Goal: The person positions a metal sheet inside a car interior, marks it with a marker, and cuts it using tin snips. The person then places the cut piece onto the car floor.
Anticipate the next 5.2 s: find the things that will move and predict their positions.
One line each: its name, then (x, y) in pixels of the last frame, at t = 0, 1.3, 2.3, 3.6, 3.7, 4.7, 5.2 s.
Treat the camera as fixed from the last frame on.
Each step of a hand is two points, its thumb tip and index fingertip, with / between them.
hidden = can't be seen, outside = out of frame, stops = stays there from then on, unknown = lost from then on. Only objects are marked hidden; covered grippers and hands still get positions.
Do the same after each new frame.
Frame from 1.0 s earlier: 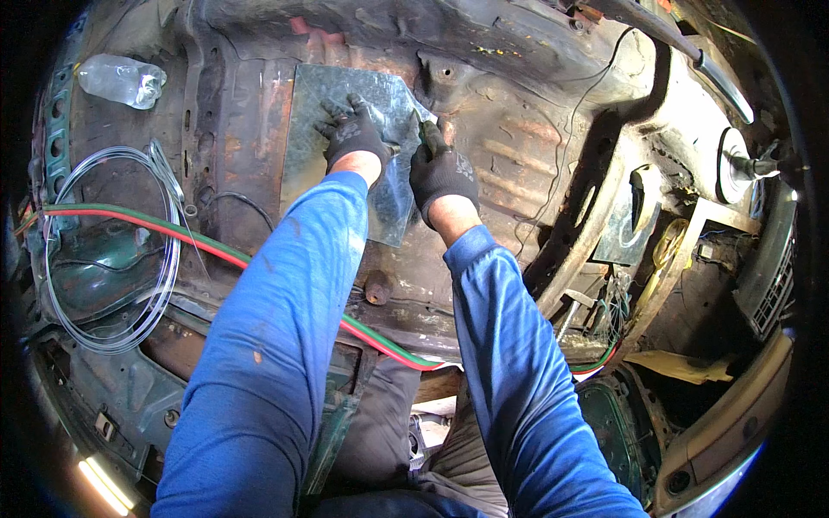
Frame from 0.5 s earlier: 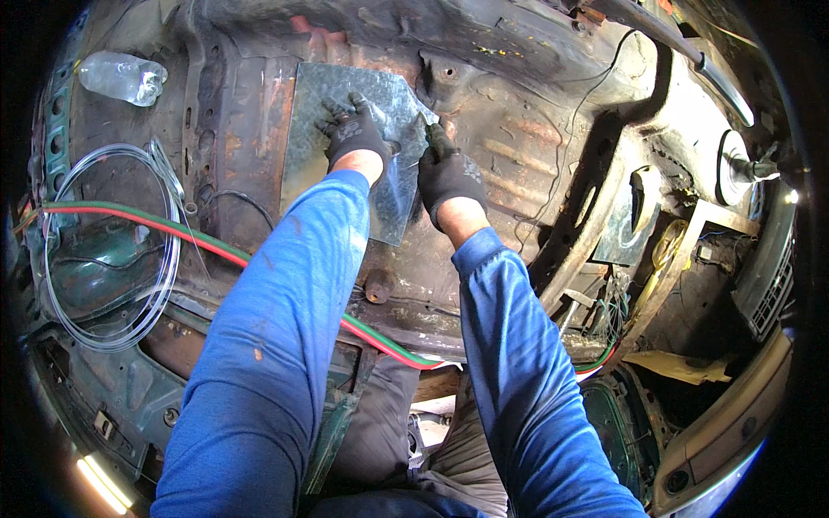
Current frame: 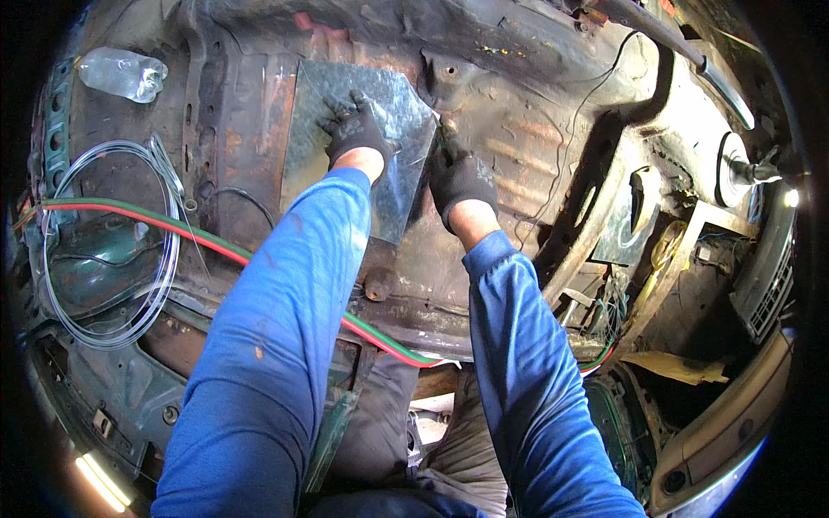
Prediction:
large galvanized metal sheet: (360, 146) (356, 149) (352, 147) (357, 159) (359, 160) (466, 209) (483, 242)
green marker: (443, 137) (487, 310) stops
tin snips with teal handles: (605, 300) (605, 300) (605, 300) (627, 303) (630, 308) (644, 351) (563, 338)
left hand: (391, 144)/(350, 91) (382, 141)/(345, 91) (379, 142)/(348, 94) (380, 125)/(387, 68) (381, 124)/(387, 69) (390, 208)/(372, 168) (405, 323)/(428, 314)
right hand: (436, 149)/(444, 139) (593, 318)/(615, 309) (587, 318)/(626, 299) (613, 306)/(617, 297) (615, 309)/(620, 301) (611, 358)/(625, 338) (525, 351)/(550, 328)

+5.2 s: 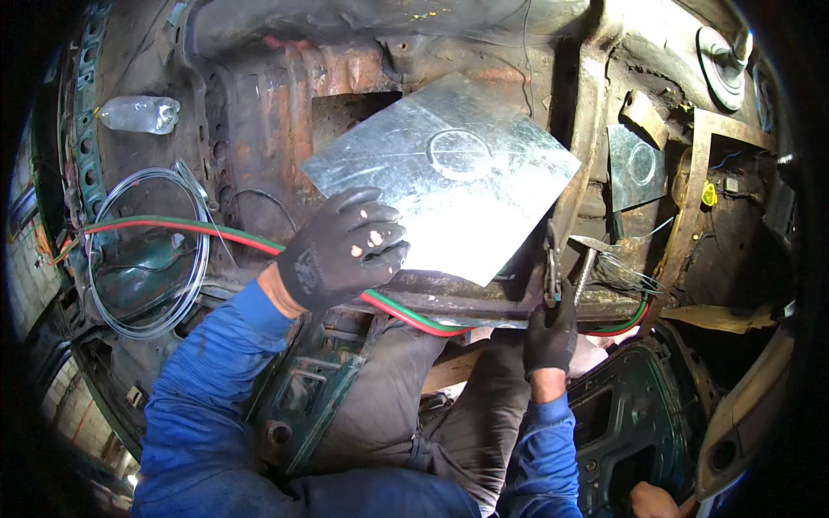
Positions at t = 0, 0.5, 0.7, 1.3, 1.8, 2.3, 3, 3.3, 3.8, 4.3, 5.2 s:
large galvanized metal sheet: (443, 179) (448, 177) (446, 179) (424, 169) (425, 167) (487, 193) (493, 168) (503, 161) stops
tin snips with teal handles: (552, 269) (535, 274) (532, 273) (543, 283) (515, 361) (487, 374) (461, 349) (453, 340) (449, 312) (452, 303) (450, 301)
left hand: (381, 266)/(399, 253) (389, 266)/(387, 219) (395, 264)/(337, 195) (352, 244)/(357, 204) (355, 231)/(368, 212) (398, 218)/(418, 197) (412, 203)/(424, 193) (430, 205)/(436, 185) (435, 206)/(438, 203) (433, 208)/(437, 200) (433, 201)/(439, 196)
right hand: (542, 309)/(567, 281) (523, 308)/(559, 275) (513, 306)/(558, 276) (523, 325)/(539, 295) (501, 409)/(510, 365) (482, 423)/(489, 370) (449, 402)/(459, 355) (442, 396)/(447, 355) (435, 380)/(444, 334) (434, 369)/(433, 347) (438, 372)/(446, 317)

